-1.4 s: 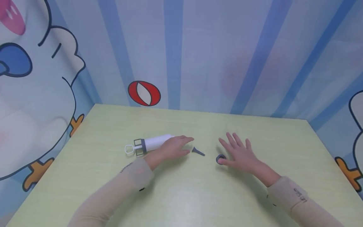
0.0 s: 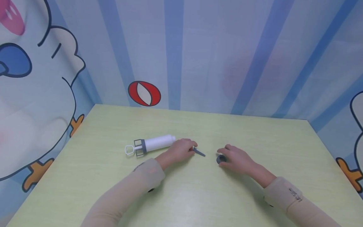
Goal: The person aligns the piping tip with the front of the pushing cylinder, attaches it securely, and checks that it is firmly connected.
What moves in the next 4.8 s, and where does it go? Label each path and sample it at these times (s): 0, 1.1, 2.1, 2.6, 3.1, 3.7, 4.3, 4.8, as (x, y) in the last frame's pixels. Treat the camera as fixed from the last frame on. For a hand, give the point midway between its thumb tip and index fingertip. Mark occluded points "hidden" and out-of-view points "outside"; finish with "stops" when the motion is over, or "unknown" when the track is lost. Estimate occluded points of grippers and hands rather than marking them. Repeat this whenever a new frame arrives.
narrow gray piping tip: (199, 151) (198, 146) (199, 147) (201, 147) (204, 149) (207, 151) stops
gray coupler ring: (221, 159) (221, 159) (216, 150) (214, 149) (210, 149) (207, 151) stops
left hand: (194, 147) (193, 141) (194, 142) (196, 143) (199, 145) (202, 147) stops
right hand: (215, 155) (216, 157) (213, 148) (211, 147) (208, 148) (205, 149) stops

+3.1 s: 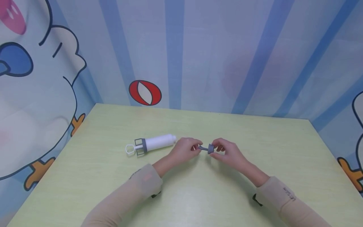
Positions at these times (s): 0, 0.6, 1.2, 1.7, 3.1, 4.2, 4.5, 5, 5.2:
narrow gray piping tip: (205, 149) (208, 150) (210, 150) (210, 151) (212, 153) (213, 151) stops
left hand: (200, 145) (203, 146) (203, 147) (202, 147) (194, 143) (173, 136) stops

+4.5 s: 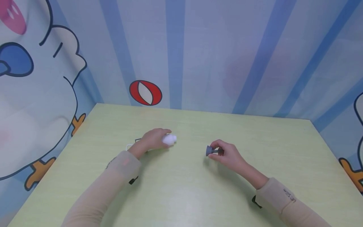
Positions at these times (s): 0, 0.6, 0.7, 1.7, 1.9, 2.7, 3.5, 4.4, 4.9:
white piping syringe cylinder: (156, 143) (156, 141) (159, 141) (170, 148) (172, 148) (176, 150) stops
narrow gray piping tip: (214, 151) (214, 151) (214, 150) (208, 148) (206, 147) (204, 149) (204, 150) stops
gray coupler ring: (209, 151) (209, 150) (209, 149) (202, 148) (201, 147) (198, 149) (198, 150) stops
left hand: (172, 137) (172, 137) (174, 137) (185, 145) (186, 145) (190, 147) stops
right hand: (207, 149) (207, 149) (207, 148) (200, 146) (199, 146) (197, 147) stops

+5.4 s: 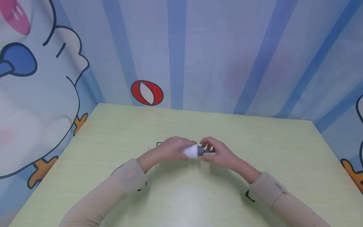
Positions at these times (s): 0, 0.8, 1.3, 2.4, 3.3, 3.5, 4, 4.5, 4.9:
white piping syringe cylinder: (178, 151) (177, 151) (177, 153) (177, 155) (176, 160) (177, 161) (181, 155) (190, 153) (192, 152)
narrow gray piping tip: (206, 151) (205, 151) (205, 153) (205, 154) (204, 161) (204, 162) (207, 157) (215, 153) (217, 152)
gray coupler ring: (200, 151) (199, 151) (199, 153) (199, 154) (199, 162) (199, 162) (202, 157) (211, 154) (213, 153)
left hand: (192, 149) (192, 149) (191, 150) (191, 152) (191, 159) (191, 159) (194, 154) (202, 151) (204, 151)
right hand: (198, 148) (197, 144) (197, 150) (196, 152) (196, 159) (197, 159) (200, 155) (208, 152) (209, 151)

